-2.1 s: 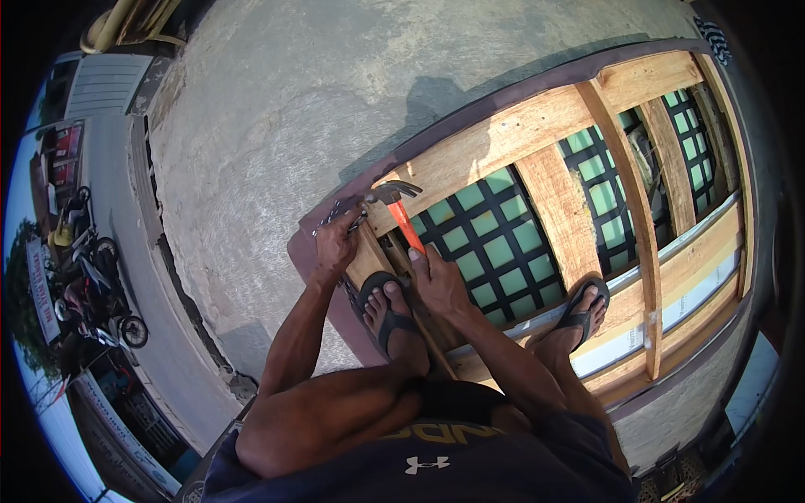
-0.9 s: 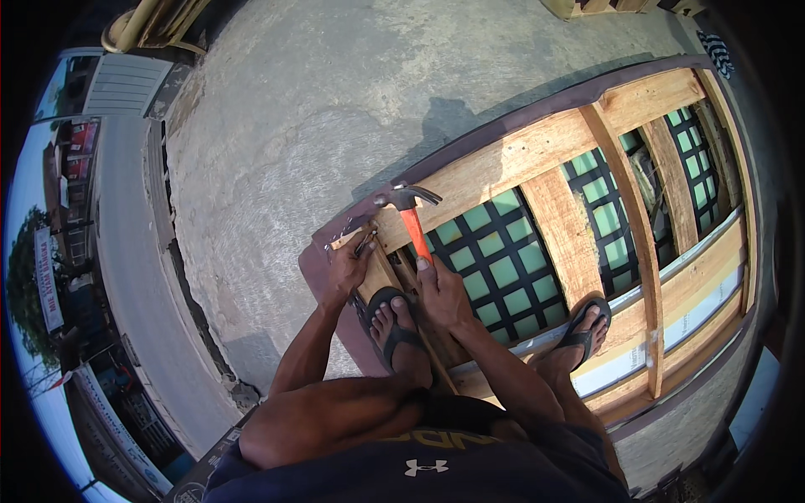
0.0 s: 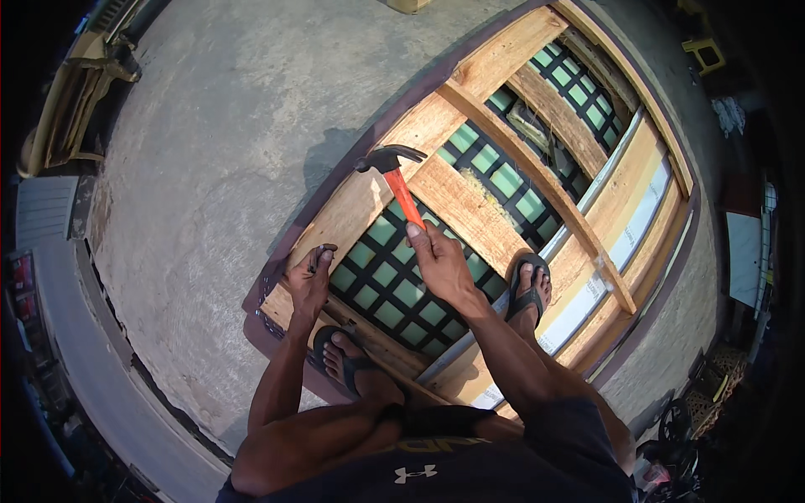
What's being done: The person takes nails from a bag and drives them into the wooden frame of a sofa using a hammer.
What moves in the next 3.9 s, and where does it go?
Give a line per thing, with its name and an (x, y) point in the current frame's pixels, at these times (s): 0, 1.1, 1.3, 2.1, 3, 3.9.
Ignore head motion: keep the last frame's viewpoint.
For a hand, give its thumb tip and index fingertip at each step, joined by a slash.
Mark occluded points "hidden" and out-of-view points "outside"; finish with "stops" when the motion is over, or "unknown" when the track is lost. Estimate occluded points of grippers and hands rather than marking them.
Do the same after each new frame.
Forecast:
claw hammer with orange handle: (402, 195) (484, 197) (476, 184) (436, 146) (514, 147) (480, 172)
bunch of steel nails: (316, 258) (401, 133) (402, 134) (401, 142) (362, 127) (367, 128)
left hand: (327, 250)/(330, 249) (407, 133)/(404, 126) (406, 131)/(402, 123) (400, 147)/(399, 131) (376, 118)/(371, 149) (383, 123)/(377, 151)
right hand: (415, 227)/(416, 243) (487, 230)/(479, 254) (479, 215)/(477, 236) (448, 172)/(456, 180) (465, 179)/(458, 192) (444, 184)/(450, 187)

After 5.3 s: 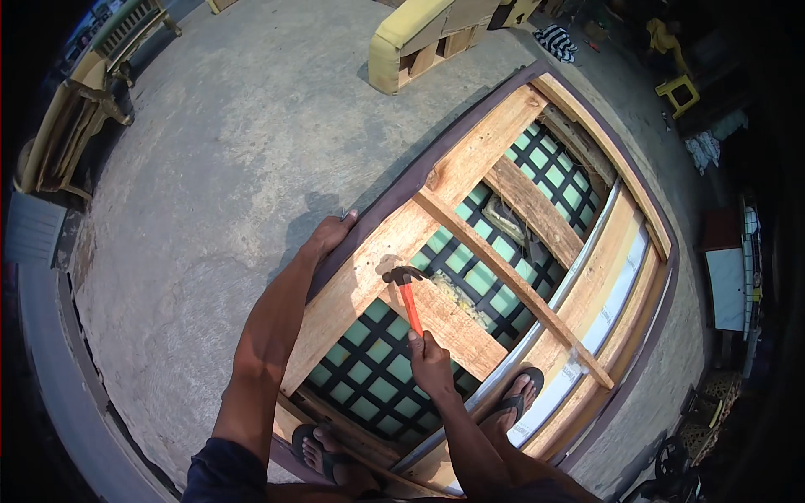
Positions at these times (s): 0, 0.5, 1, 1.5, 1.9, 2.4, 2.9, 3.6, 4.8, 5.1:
claw hammer with orange handle: (409, 303) (497, 217) (551, 190) (532, 107) (575, 152) (572, 62) (505, 36) (581, 50) (574, 120) (550, 158)
bunch of steel nails: (345, 216) (336, 203) (327, 189) (424, 182) (511, 181) (523, 102) (486, 78) (551, 89) (532, 136) (513, 156)
left hand: (351, 212)/(348, 236) (342, 228)/(332, 249) (338, 191)/(324, 210) (449, 174)/(443, 176) (520, 193)/(508, 197) (511, 77)/(528, 79) (467, 60)/(485, 57) (528, 71)/(542, 71) (534, 128)/(537, 130) (514, 146)/(515, 150)
right hand: (408, 331)/(415, 338) (467, 261)/(459, 273) (490, 223)/(484, 232) (517, 157)/(501, 159) (537, 183)/(532, 185) (549, 109)/(544, 123) (505, 88)/(514, 100) (570, 94)/(571, 104) (572, 146)/(573, 162) (549, 189)/(539, 176)

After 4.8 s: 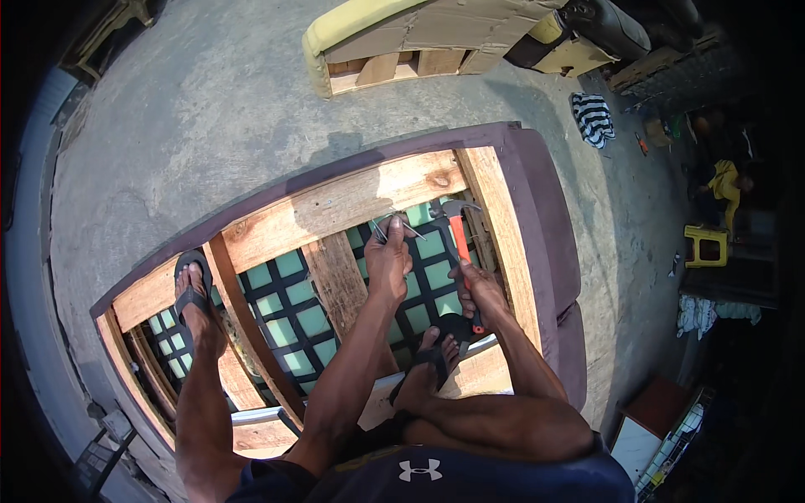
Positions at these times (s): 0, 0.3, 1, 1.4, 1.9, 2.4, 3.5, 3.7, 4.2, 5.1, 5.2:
claw hammer with orange handle: (459, 239) (389, 269) (385, 294) (385, 294) (385, 294) (385, 294) (469, 271) (466, 270) (506, 212) (487, 187) (481, 178)
bunch of steel nails: (387, 230) (335, 247) (318, 294) (331, 283) (348, 269) (356, 269) (439, 180) (442, 180) (452, 179) (436, 188) (406, 197)
left hand: (395, 222)/(406, 223) (343, 235)/(351, 238) (323, 288)/(329, 292) unknown
right hand: (463, 262)/(454, 281) (397, 294)/(401, 272) (451, 182)/(438, 168) (452, 177)/(440, 166) (467, 174)/(455, 164) (465, 172)/(452, 163) (470, 321)/(470, 317) (471, 319)/(471, 310) (514, 262)/(522, 245) (508, 226)/(511, 206) (509, 222)/(512, 206)

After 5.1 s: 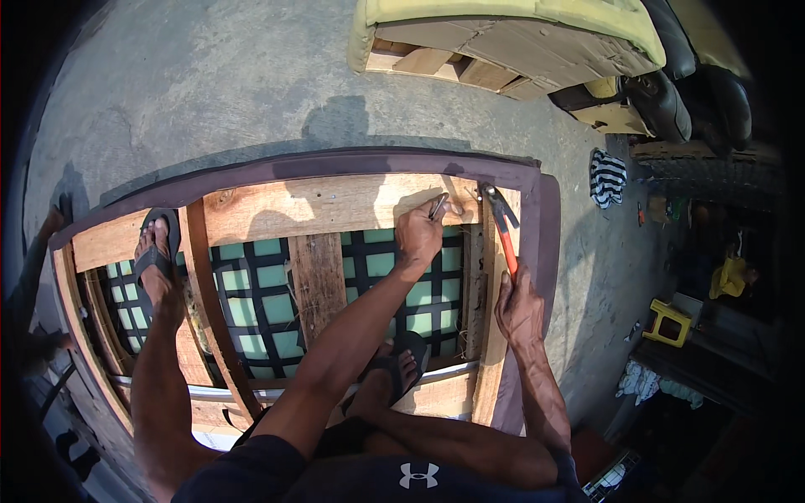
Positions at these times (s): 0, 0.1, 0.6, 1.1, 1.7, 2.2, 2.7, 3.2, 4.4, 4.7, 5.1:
claw hammer with orange handle: (507, 241) (501, 226) (583, 257) (494, 227) (485, 233) (510, 319) (468, 231) (474, 237) (474, 241) (458, 263) (481, 320)
bunch of steel nails: (438, 206) (405, 207) (395, 208) (397, 211) (402, 210) (399, 204) (393, 212) (396, 206) (391, 206) (389, 208) (413, 236)
left hand: (439, 204)/(434, 196) (414, 206)/(410, 197) (397, 209)/(397, 206) (401, 200)/(398, 210) (402, 205)/(395, 221) (402, 207)/(398, 216) (400, 208)/(395, 215) (405, 212)/(403, 210) (395, 209)/(393, 207) (390, 214)/(394, 205) (420, 240)/(423, 239)
right hand: (505, 275)/(515, 255) (506, 269)/(514, 253) (526, 269)/(531, 265) (508, 270)/(514, 269) (493, 276)/(499, 281) (475, 284)/(483, 282) (461, 277)/(467, 277) (463, 272)/(470, 275) (458, 267)/(467, 270) (442, 295)/(447, 299) (475, 367)/(479, 371)

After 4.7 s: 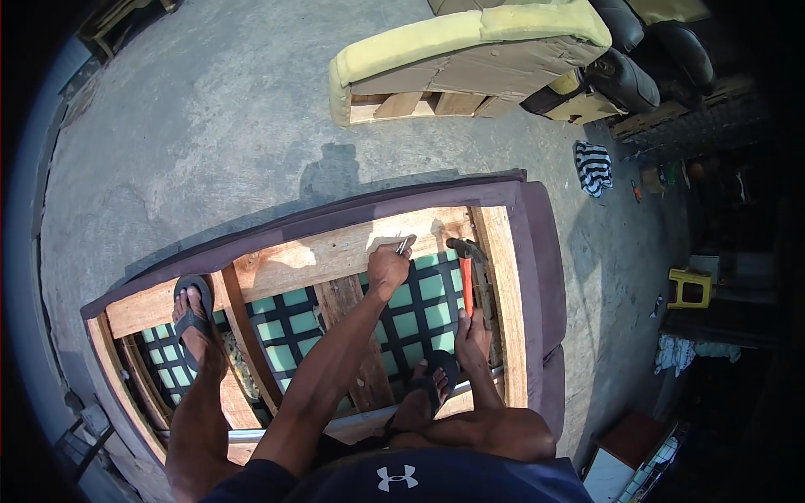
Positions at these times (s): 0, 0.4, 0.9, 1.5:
claw hammer with orange handle: (467, 280) (499, 337) outside (446, 448)
bunch of steel nails: (404, 245) (426, 265) (316, 370) (86, 449)
left hand: (405, 250)/(408, 241) (433, 268)/(436, 267) (323, 359)/(331, 371) (83, 439)/(100, 446)
right hand: (462, 312)/(468, 315) (501, 368)/(506, 373) outside outside

